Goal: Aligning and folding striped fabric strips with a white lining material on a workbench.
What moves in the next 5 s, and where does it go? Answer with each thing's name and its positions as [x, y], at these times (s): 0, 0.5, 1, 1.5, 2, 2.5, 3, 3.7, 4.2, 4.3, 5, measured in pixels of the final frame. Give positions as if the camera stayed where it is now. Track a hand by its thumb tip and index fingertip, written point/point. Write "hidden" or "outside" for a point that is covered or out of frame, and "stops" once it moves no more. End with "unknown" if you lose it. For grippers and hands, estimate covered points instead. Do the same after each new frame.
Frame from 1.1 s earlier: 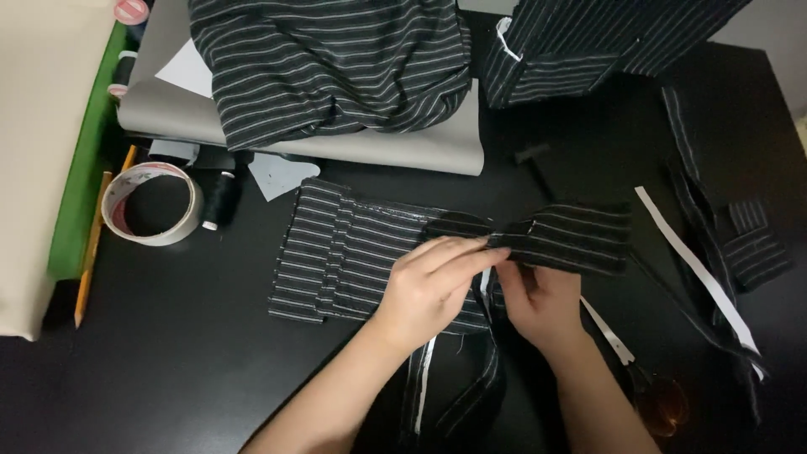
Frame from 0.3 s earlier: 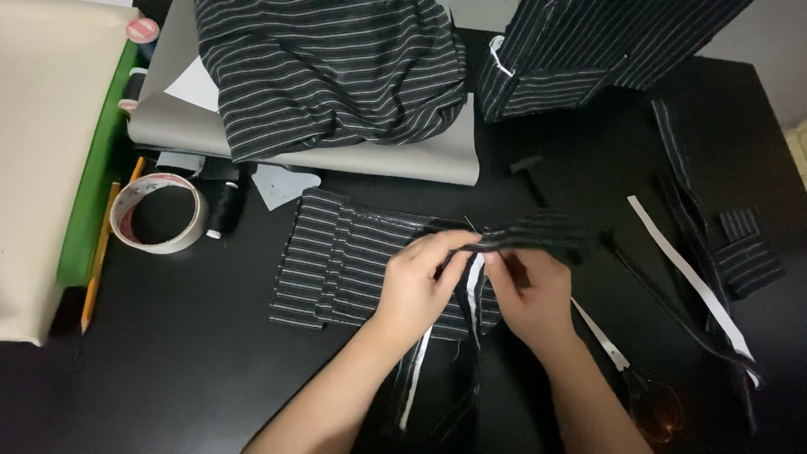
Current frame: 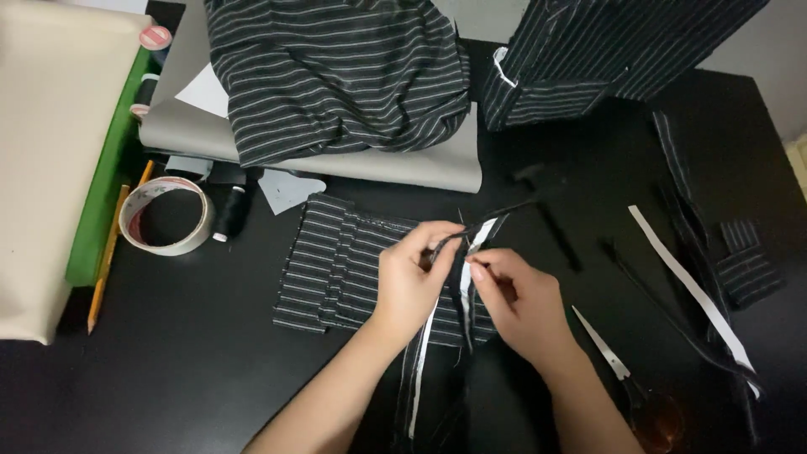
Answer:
striped fabric strip with white lining: [454, 262] [462, 267] [485, 292] [486, 293] [489, 299] [489, 299] [494, 307] [486, 295] [485, 295] [473, 287] [464, 283]
left hand: [457, 245]/[462, 230] [460, 234]/[455, 215] [492, 276]/[488, 248] [494, 271]/[493, 245] [496, 279]/[499, 252] [497, 280]/[501, 254] [500, 289]/[503, 263] [488, 271]/[496, 249] [498, 283]/[494, 261] [498, 277]/[496, 263] [490, 259]/[488, 241]
right hand: [475, 270]/[469, 263] [539, 243]/[569, 201] [519, 244]/[510, 252] [560, 238]/[544, 227] [602, 234]/[581, 221] [619, 228]/[611, 233] [617, 218]/[617, 227] [584, 233]/[579, 229] [512, 274]/[515, 253] [507, 258]/[551, 262] [490, 275]/[539, 263]

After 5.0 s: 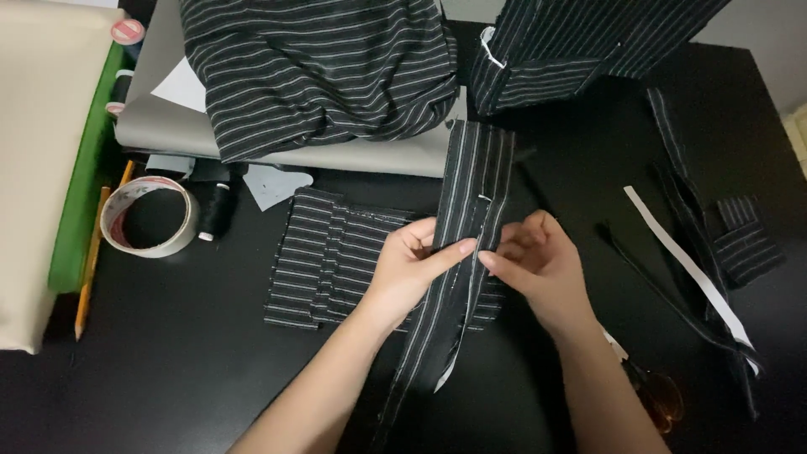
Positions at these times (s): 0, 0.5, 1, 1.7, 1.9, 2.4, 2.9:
left hand: [481, 246]/[479, 227] [468, 234]/[473, 220] [479, 247]/[474, 229] [475, 257]/[476, 245] [470, 251]/[471, 239] [471, 247]/[464, 226] [469, 251]/[464, 232]
right hand: [483, 262]/[532, 247] [479, 264]/[535, 249] [478, 263]/[532, 248] [645, 199]/[629, 198] [603, 216]/[588, 193] [492, 266]/[488, 263] [490, 266]/[486, 269]

